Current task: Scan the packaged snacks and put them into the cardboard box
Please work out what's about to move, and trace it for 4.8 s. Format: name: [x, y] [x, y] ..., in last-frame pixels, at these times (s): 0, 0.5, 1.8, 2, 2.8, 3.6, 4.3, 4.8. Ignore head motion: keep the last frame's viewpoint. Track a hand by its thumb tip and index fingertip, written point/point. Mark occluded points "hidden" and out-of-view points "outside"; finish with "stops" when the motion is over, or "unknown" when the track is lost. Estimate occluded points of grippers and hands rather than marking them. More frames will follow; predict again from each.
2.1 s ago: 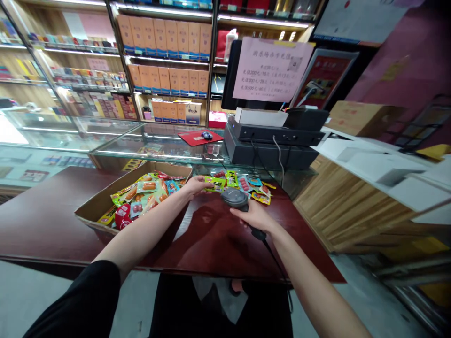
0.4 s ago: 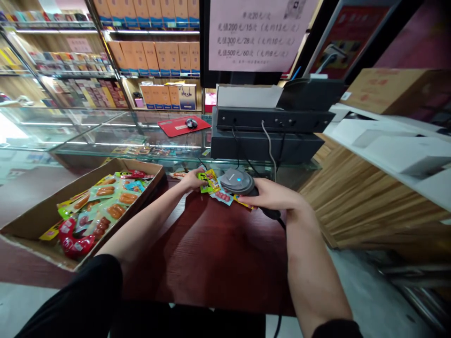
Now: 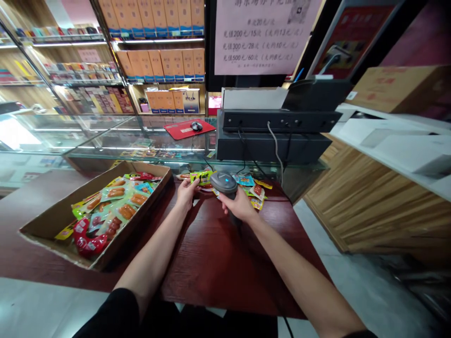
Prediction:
gray barcode scanner: [225, 186] [217, 191] [215, 194] [217, 192] [238, 188] [226, 195] stops
lime green snack packet: [202, 177] [199, 175] [68, 207] hidden hidden hidden hidden hidden
yellow snack packet: hidden [213, 175] [213, 175] [213, 175] [212, 182] [204, 180] [207, 180] [177, 172]
left hand: [200, 178]/[195, 179] [198, 177]/[196, 175] [116, 180]/[106, 175] [173, 175]/[169, 172] [213, 179]/[207, 178] [202, 173]/[202, 174] [204, 175]/[203, 176] [173, 165]/[174, 167]
right hand: [217, 194]/[221, 197] [210, 200]/[214, 205] [207, 202]/[213, 204] [209, 201]/[214, 204] [229, 195]/[230, 199] [220, 204]/[225, 208] stops

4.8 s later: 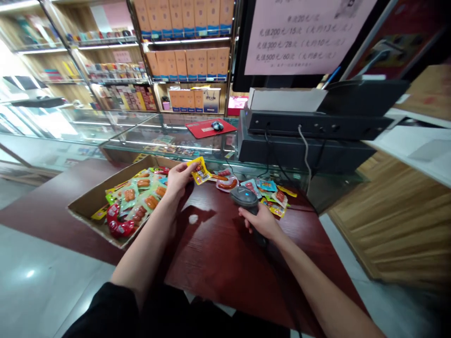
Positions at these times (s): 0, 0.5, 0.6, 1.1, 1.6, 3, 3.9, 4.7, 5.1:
gray barcode scanner: [246, 200] [245, 199] [246, 200] [258, 194] [259, 194] [241, 205] [244, 203] [253, 197] [252, 198]
yellow snack packet: [199, 170] [148, 184] [133, 189] stops
curved red sausage pack: [227, 184] [227, 184] [227, 184] [232, 184] [226, 185] [223, 187] [138, 171] [107, 206] [107, 206]
left hand: [198, 164]/[197, 165] [136, 167]/[134, 164] [171, 170]/[170, 167] [235, 192]/[238, 182] [223, 191]/[228, 185] [219, 186]/[222, 185] [127, 175]/[128, 169] [217, 174]/[212, 173] [224, 177]/[216, 177]
right hand: [239, 209]/[243, 213] [238, 209]/[242, 214] [239, 208]/[243, 214] [251, 200]/[253, 206] [251, 201]/[254, 206] [237, 218]/[238, 218] [236, 215]/[242, 218] [247, 207]/[249, 212] [247, 207]/[250, 210]

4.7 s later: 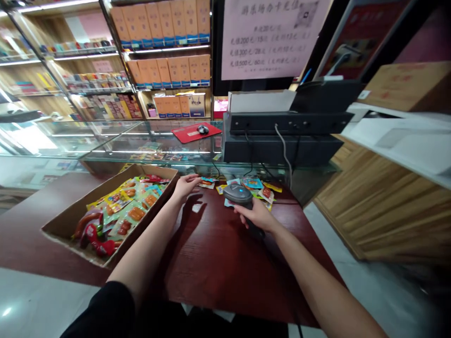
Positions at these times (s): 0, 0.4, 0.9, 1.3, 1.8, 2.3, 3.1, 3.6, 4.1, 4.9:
gray barcode scanner: [239, 196] [238, 197] [237, 198] [231, 202] [232, 201] [232, 200] [231, 201] [242, 193] [255, 187] [245, 192]
blue mini sausage packet: [207, 182] [210, 182] [205, 187] [204, 189] [206, 190] [202, 183] [156, 189] [124, 193] stops
blue mini sausage packet: [228, 203] [228, 203] [228, 203] [228, 203] [228, 203] [228, 203] [228, 203] [228, 203] [237, 201] [215, 185]
left hand: [204, 177]/[199, 176] [211, 179]/[204, 180] [203, 185]/[198, 185] [201, 191]/[195, 187] [202, 192]/[197, 188] [196, 185]/[190, 182] [104, 167]/[105, 170] [200, 178]/[198, 178] [236, 204]/[234, 194] [214, 186]/[212, 186]
right hand: [233, 206]/[237, 211] [233, 207]/[237, 209] [232, 208]/[236, 212] [225, 214]/[230, 218] [226, 212]/[232, 214] [225, 212]/[231, 216] [224, 213]/[230, 217] [235, 203]/[237, 207] [247, 195]/[250, 202] [240, 202]/[244, 207]

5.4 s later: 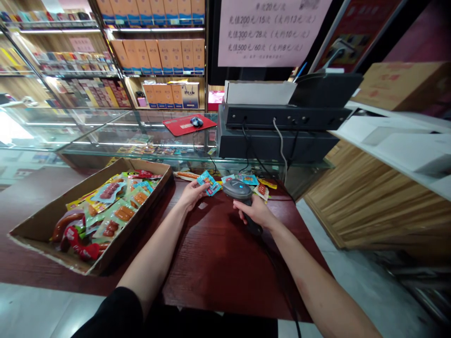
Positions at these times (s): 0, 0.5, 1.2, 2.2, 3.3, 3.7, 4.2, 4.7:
gray barcode scanner: [238, 191] [237, 193] [236, 192] [247, 187] [240, 191] [239, 192] [231, 197] [233, 197]
blue mini sausage packet: [209, 183] [210, 188] [176, 177] [117, 189] stops
long yellow sausage packet: [217, 186] [217, 186] [217, 186] [217, 186] [209, 199] [197, 192] [189, 182] [191, 182]
blue mini sausage packet: [229, 184] [229, 184] [229, 184] [229, 184] [217, 201] [218, 209] stops
left hand: [211, 184]/[209, 182] [212, 187]/[208, 183] [177, 179]/[169, 177] [215, 188]/[215, 181] [206, 210]/[205, 202] [201, 202]/[199, 198] [197, 183]/[196, 183] [199, 183]/[198, 184]
right hand: [233, 202]/[237, 206] [231, 204]/[237, 209] [230, 204]/[235, 208] [239, 198]/[243, 202] [234, 201]/[239, 205] [233, 203]/[238, 207] [226, 210]/[232, 212] [227, 209]/[233, 212]

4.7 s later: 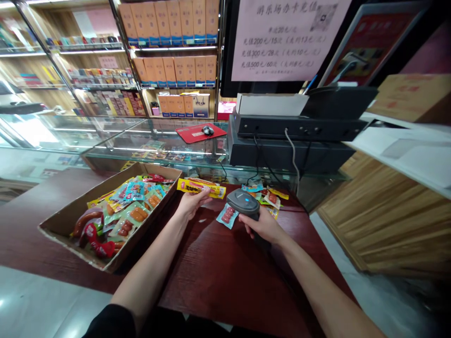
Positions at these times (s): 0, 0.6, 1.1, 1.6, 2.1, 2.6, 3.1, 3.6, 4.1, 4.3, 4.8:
long yellow sausage packet: [202, 188] [86, 188] [96, 217] stops
long yellow sausage packet: [200, 185] [200, 185] [200, 185] [209, 184] [209, 196] [207, 202] [211, 198] [212, 197] [171, 171] [138, 177] [143, 193]
left hand: [210, 189]/[208, 189] [106, 198]/[102, 199] [124, 180]/[122, 178] [207, 188]/[208, 183] [204, 196]/[205, 194] [207, 204]/[205, 203] [207, 202]/[207, 198] [208, 202]/[208, 198] [170, 179]/[167, 175] [143, 177]/[138, 171] [197, 190]/[196, 183]

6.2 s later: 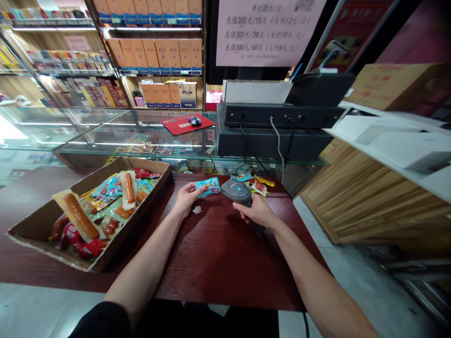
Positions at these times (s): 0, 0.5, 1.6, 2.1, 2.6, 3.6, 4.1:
gray barcode scanner: [237, 192] [236, 195] [241, 189] [291, 175] [271, 183] [217, 181] [220, 179]
blue snack packet: [243, 177] [243, 177] [243, 177] [243, 177] [230, 182] [198, 189] [193, 178]
left hand: [206, 187]/[203, 187] [206, 189]/[204, 187] [127, 178]/[127, 175] [247, 178]/[241, 172] [261, 189]/[257, 185] [196, 191]/[191, 184] [195, 175]/[193, 171]
right hand: [232, 204]/[239, 207] [231, 207]/[238, 208] [235, 201]/[239, 204] [280, 183]/[279, 187] [266, 192]/[265, 185] [214, 195]/[216, 191] [219, 193]/[221, 189]

